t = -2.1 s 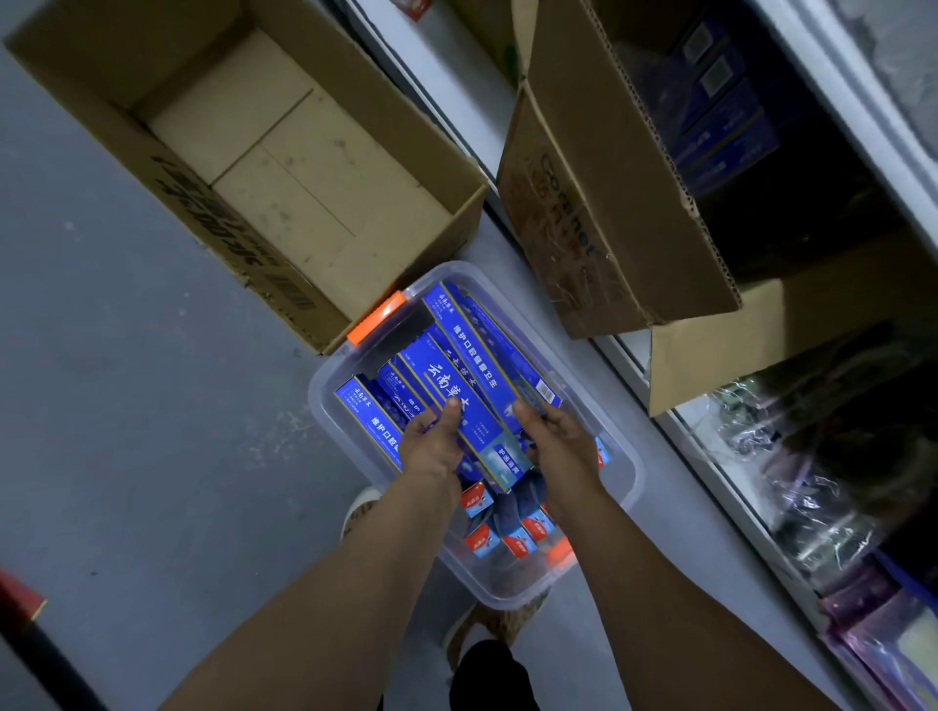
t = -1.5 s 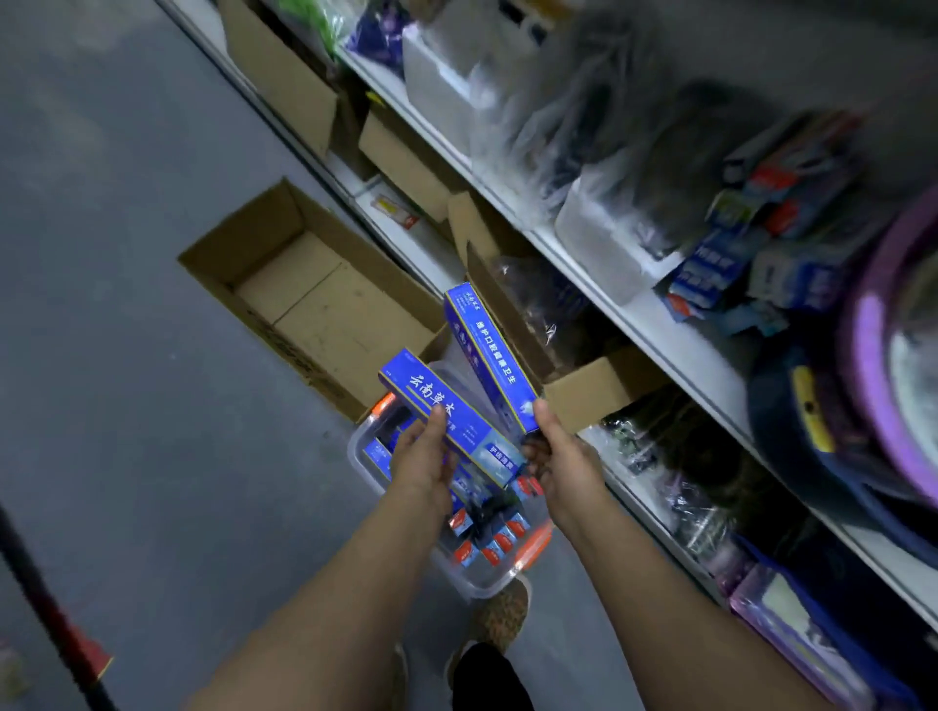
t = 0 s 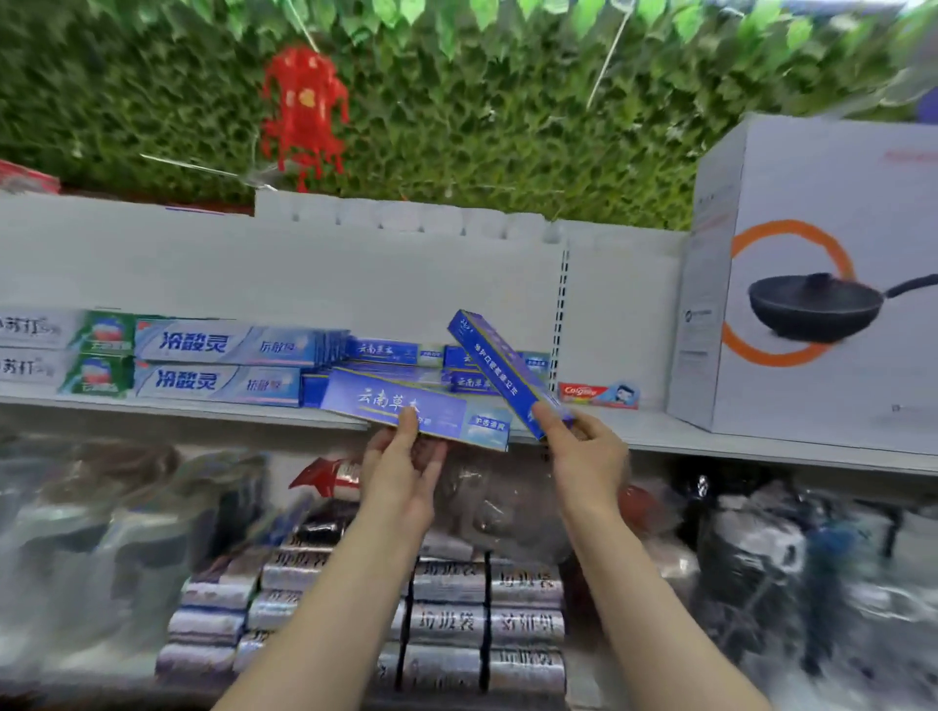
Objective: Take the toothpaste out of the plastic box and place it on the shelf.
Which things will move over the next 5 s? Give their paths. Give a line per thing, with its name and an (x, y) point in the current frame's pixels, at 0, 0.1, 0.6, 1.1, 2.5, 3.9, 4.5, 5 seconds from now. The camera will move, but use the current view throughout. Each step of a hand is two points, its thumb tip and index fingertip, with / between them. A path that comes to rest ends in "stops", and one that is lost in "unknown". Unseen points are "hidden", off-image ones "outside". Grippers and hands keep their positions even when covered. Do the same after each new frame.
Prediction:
blue toothpaste box: (416, 408) (428, 403) (439, 386) (424, 360) (390, 355) hidden hidden hidden
blue toothpaste box: (509, 374) (521, 388) (522, 407) (522, 407) (511, 411) (405, 362) (393, 359) (387, 357)
left hand: (414, 411)/(405, 415) (428, 407)/(419, 413) (437, 389)/(430, 397) (374, 352)/(351, 340) (521, 357)/(542, 400) (390, 363)/(375, 358) (392, 349)/(375, 366) (396, 341)/(370, 358)
right hand: (541, 402)/(548, 410) (551, 405)/(565, 423) (519, 385)/(539, 364) (476, 366)/(487, 350) (568, 389)/(575, 405) (466, 371)/(465, 347) (446, 355)/(456, 333) (430, 356)/(447, 341)

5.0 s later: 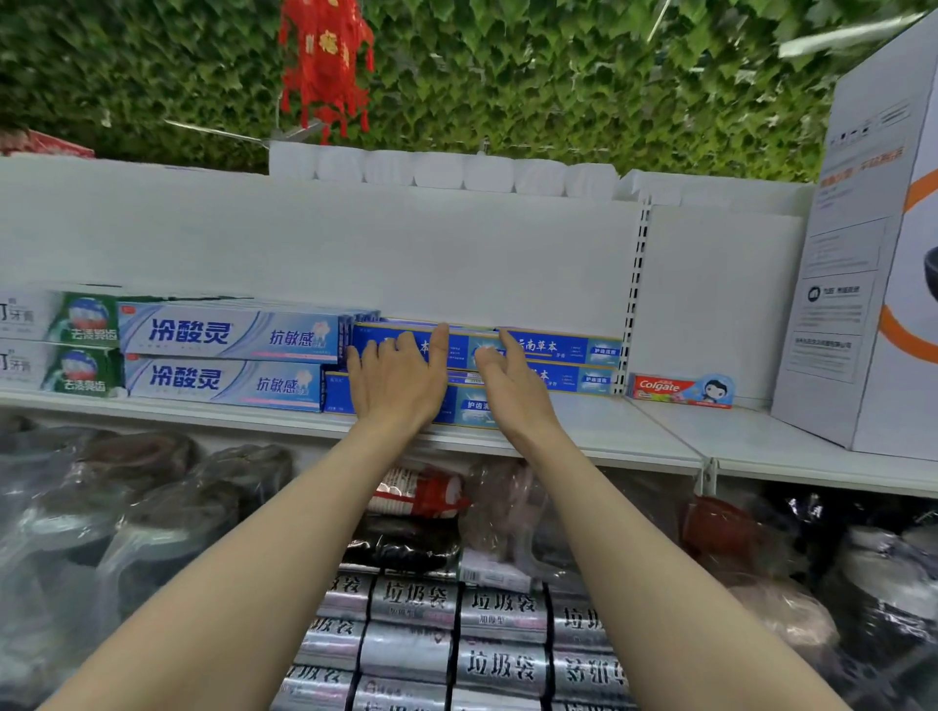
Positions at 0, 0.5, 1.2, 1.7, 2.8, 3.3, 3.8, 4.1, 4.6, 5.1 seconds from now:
left hand: (440, 329)/(407, 348) (343, 328)/(346, 349) outside outside outside outside outside outside outside outside
right hand: (483, 348)/(502, 327) (430, 336)/(440, 314) (55, 481)/(61, 488) outside outside outside outside outside outside outside

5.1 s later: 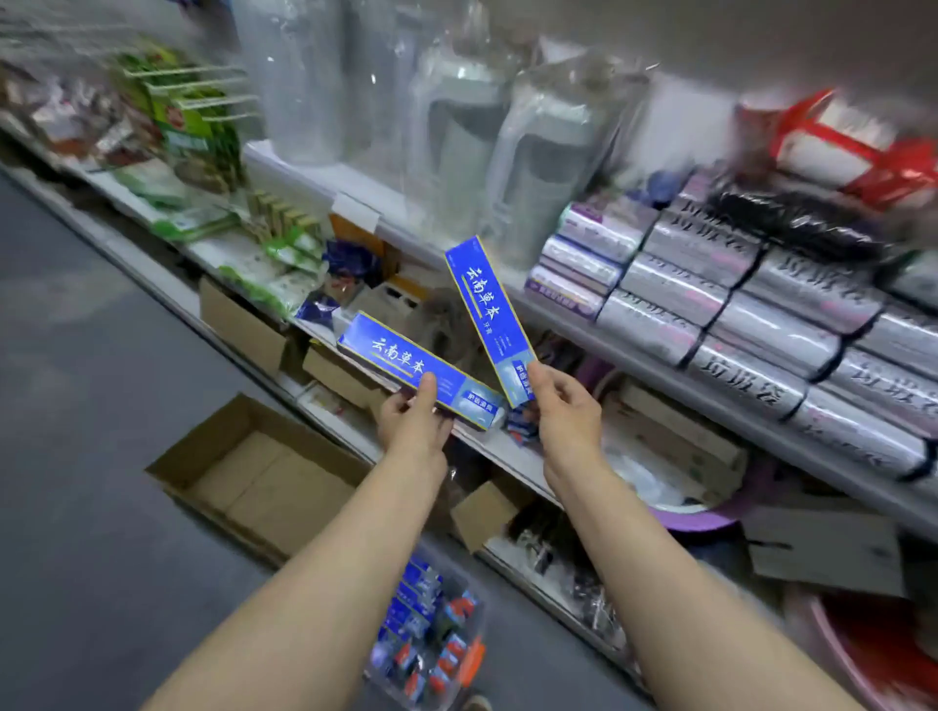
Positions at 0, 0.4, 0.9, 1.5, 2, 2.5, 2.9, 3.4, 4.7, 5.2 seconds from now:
blue toothpaste box: (422, 369) (609, 124) outside outside outside outside outside outside outside hidden
blue toothpaste box: (494, 323) outside hidden outside hidden hidden hidden hidden outside outside
left hand: (432, 379)/(425, 389) (629, 151)/(616, 161) outside outside outside outside outside outside outside outside
right hand: (526, 368)/(523, 375) outside/(906, 130) unknown

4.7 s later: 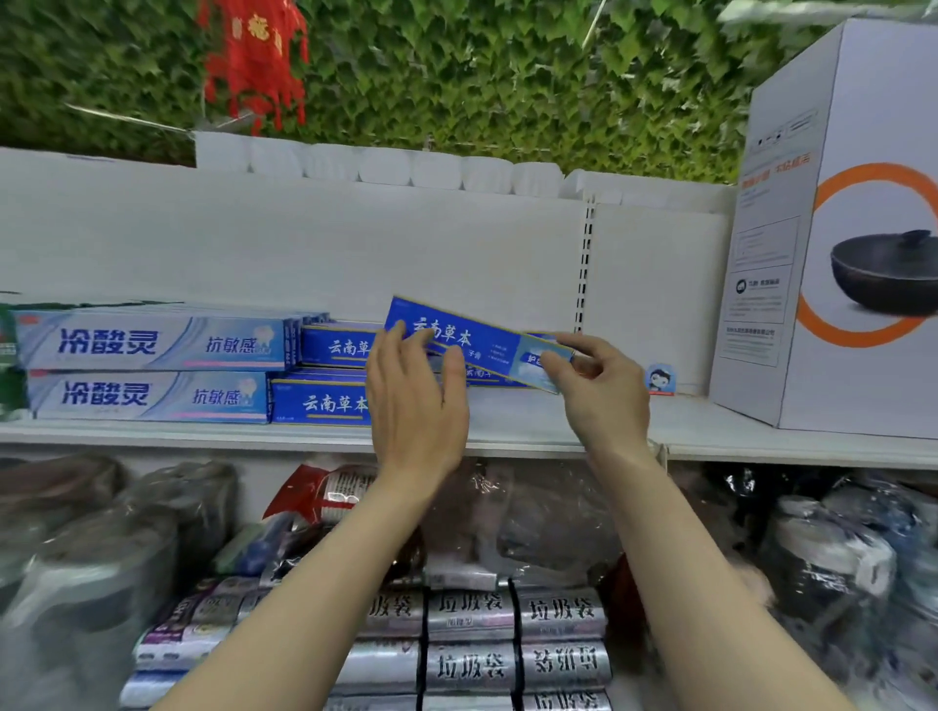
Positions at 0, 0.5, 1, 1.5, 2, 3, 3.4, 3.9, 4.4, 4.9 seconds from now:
blue toothpaste box: (481, 346) (382, 355) stops
left hand: (448, 350)/(426, 334) (383, 357)/(368, 357) (386, 338)/(366, 357) (383, 345)/(370, 375) (394, 336)/(371, 369) (197, 379)/(198, 400) outside outside outside outside
right hand: (545, 354)/(553, 344) (487, 342)/(498, 327) (481, 344)/(481, 335) (471, 349)/(452, 358) (441, 340)/(447, 333) (276, 386)/(278, 371) outside outside outside outside

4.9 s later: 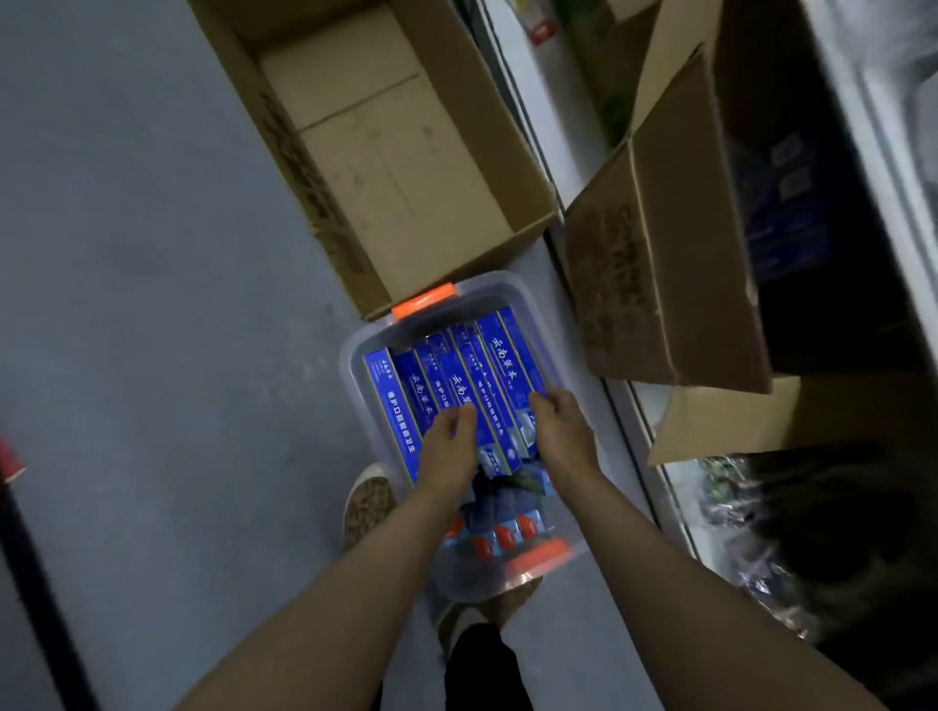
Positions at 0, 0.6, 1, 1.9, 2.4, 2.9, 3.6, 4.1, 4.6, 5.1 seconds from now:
blue toothpaste box: (472, 396) (472, 396) (476, 406) (493, 422) (482, 456) hidden hidden hidden hidden hidden
blue toothpaste box: (513, 374) (506, 375) (508, 380) (517, 382) (557, 386) hidden hidden hidden hidden hidden
left hand: (468, 404)/(471, 408) (463, 394)/(460, 392) (462, 384)/(470, 388) (490, 392)/(470, 406) (469, 416)/(460, 429) unknown
right hand: (532, 396)/(535, 392) (514, 397)/(528, 390) (526, 397)/(516, 404) (516, 432)/(531, 417) (567, 455)/(573, 441) unknown

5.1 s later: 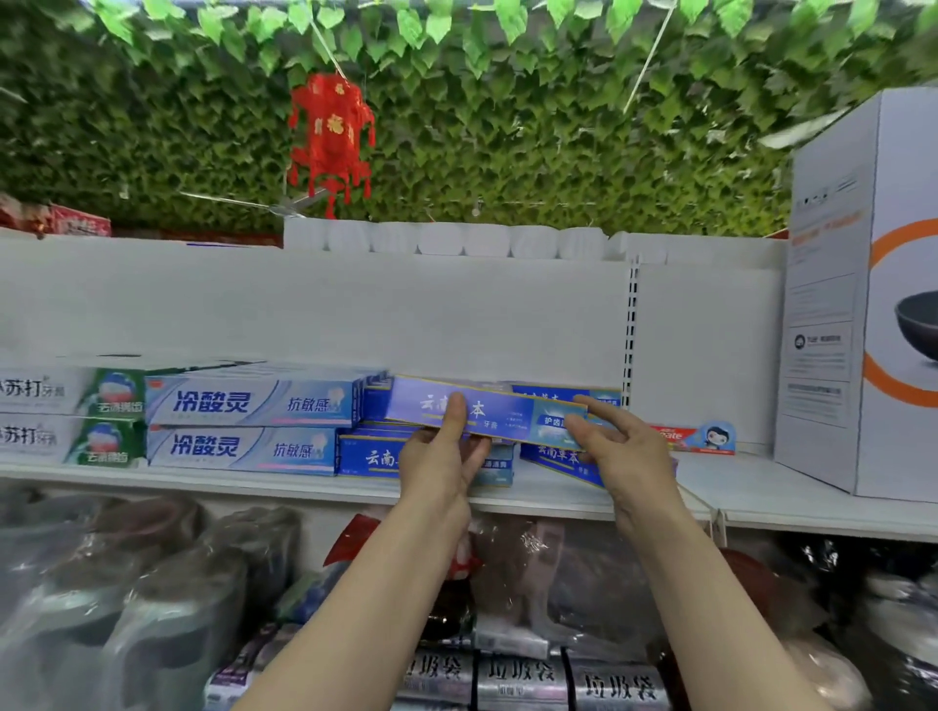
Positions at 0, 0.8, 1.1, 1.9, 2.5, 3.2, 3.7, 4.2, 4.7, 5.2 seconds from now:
blue toothpaste box: (487, 413) (433, 411) (432, 411) (432, 411) hidden hidden hidden hidden hidden hidden
blue toothpaste box: (579, 460) (579, 460) (579, 460) (622, 419) (448, 412) (443, 412) (453, 407) (442, 398) stops
left hand: (457, 395)/(460, 413) (431, 354)/(440, 387) (500, 380)/(490, 383) (544, 408)/(528, 405) (430, 399)/(378, 385) (419, 420)/(373, 411) (416, 425)/(369, 411) (386, 487)/(362, 495) outside outside
right hand: (565, 423)/(573, 403) (501, 400)/(535, 395) (542, 392)/(571, 383) (676, 433)/(696, 421) (515, 417)/(523, 395) (517, 423)/(511, 396) (502, 417)/(538, 391) (476, 484)/(487, 479) outside outside

